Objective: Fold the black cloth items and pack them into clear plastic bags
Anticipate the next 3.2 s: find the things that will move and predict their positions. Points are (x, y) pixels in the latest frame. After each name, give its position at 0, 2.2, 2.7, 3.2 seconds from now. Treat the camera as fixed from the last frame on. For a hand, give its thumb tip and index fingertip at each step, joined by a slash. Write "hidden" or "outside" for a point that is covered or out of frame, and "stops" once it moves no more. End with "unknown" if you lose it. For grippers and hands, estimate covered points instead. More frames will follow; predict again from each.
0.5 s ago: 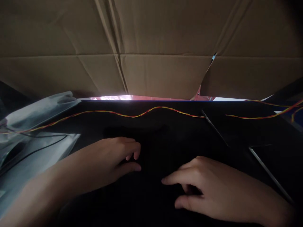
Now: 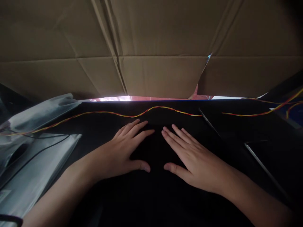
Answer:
black cloth: (156, 167) (159, 176) (161, 165) (163, 156)
left hand: (151, 168)/(154, 133) (132, 159)/(135, 155) unknown
right hand: (164, 166)/(161, 133) (182, 156)/(180, 149) unknown

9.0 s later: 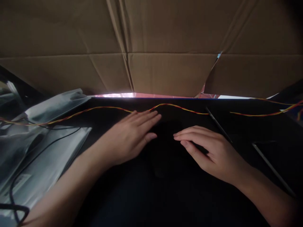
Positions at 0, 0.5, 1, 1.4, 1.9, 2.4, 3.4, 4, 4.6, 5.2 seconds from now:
black cloth: (167, 148) (169, 151) (169, 151) (177, 164) (178, 160) (174, 158) (173, 144) (175, 170) (165, 163) (170, 171)
clear plastic zip bag: (47, 164) (86, 165) (119, 166) (141, 167) (149, 160) (138, 165) (143, 167) (147, 184) (154, 159) (163, 167)
right hand: (183, 143)/(174, 142) (181, 148)/(173, 151) (180, 151)/(171, 149) (178, 155)/(170, 152) (181, 150)/(169, 154) (180, 156)/(171, 157) (181, 153)/(173, 139) (167, 216)/(153, 183) (173, 173)/(164, 169) (164, 200)/(155, 185)

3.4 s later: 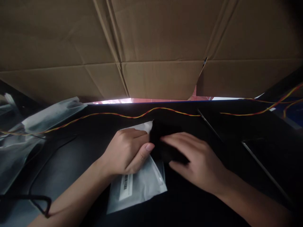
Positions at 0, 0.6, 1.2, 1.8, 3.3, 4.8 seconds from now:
black cloth: (163, 146) (167, 173) (158, 166) (162, 175) (163, 168) (163, 186)
clear plastic zip bag: (137, 170) (142, 188) (149, 162) (158, 171) (163, 166) (168, 190)
left hand: (154, 145)/(142, 156) (170, 179)/(157, 173) (155, 198)/(167, 130) (166, 220)/(181, 139) (166, 202)/(175, 132) (160, 140)/(158, 138)
right hand: (172, 155)/(163, 141) (158, 216)/(145, 185) (164, 174)/(157, 171) (155, 200)/(147, 186) (174, 165)/(157, 149) (167, 149)/(174, 158)

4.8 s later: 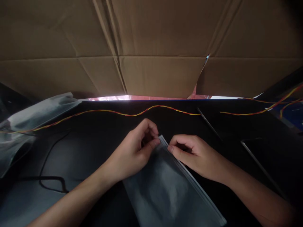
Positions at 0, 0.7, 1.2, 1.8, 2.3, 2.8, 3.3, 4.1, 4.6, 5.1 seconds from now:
black cloth: (161, 186) (139, 165) (110, 165) (50, 164) (50, 164) (50, 164) (50, 164) hidden hidden (141, 155)
clear plastic zip bag: (166, 189) (137, 163) (109, 164) (50, 164) (50, 164) (50, 164) (50, 164) hidden hidden (141, 151)
left hand: (160, 140)/(158, 138) (157, 171)/(152, 135) unknown
right hand: (167, 149)/(174, 159) (168, 165)/(174, 175) (173, 155)/(174, 163) (177, 144)/(174, 149) (167, 149)/(166, 126) (169, 147)/(166, 126) (173, 143)/(169, 125) (172, 146)/(167, 126) (172, 146)/(169, 126) (174, 146)/(167, 127)

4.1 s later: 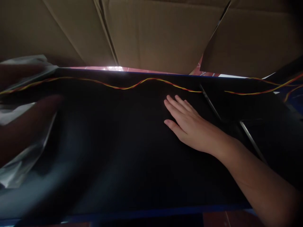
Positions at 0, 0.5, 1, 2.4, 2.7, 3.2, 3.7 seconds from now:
black cloth: hidden hidden (134, 134) (145, 135) (151, 125) (142, 138) (152, 146)
clear plastic zip bag: hidden hidden (133, 131) (146, 131) (150, 123) (141, 136) (152, 150)
right hand: (165, 121)/(162, 101) (165, 121)/(164, 102) (168, 122)/(162, 102) (163, 137)/(158, 138) (162, 144)/(161, 149) (167, 126)/(165, 135) (179, 104)/(176, 108)

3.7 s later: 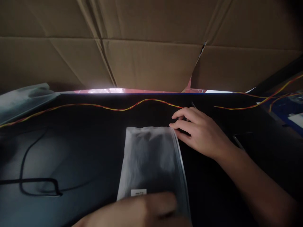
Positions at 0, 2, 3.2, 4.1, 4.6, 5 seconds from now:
black cloth: (151, 164) (172, 146) (151, 145) (150, 146) (155, 149) (150, 150)
clear plastic zip bag: (151, 173) (7, 154) stops
left hand: outside/(187, 226) (135, 184)/(151, 175) (112, 171)/(117, 145) (109, 135)/(119, 136) (125, 161)/(137, 145) (122, 181)/(139, 136)
right hand: (174, 126)/(172, 129) (167, 154)/(167, 148) (189, 128)/(182, 117) (180, 124)/(175, 117) (196, 193)/(193, 194) (183, 184)/(175, 185)

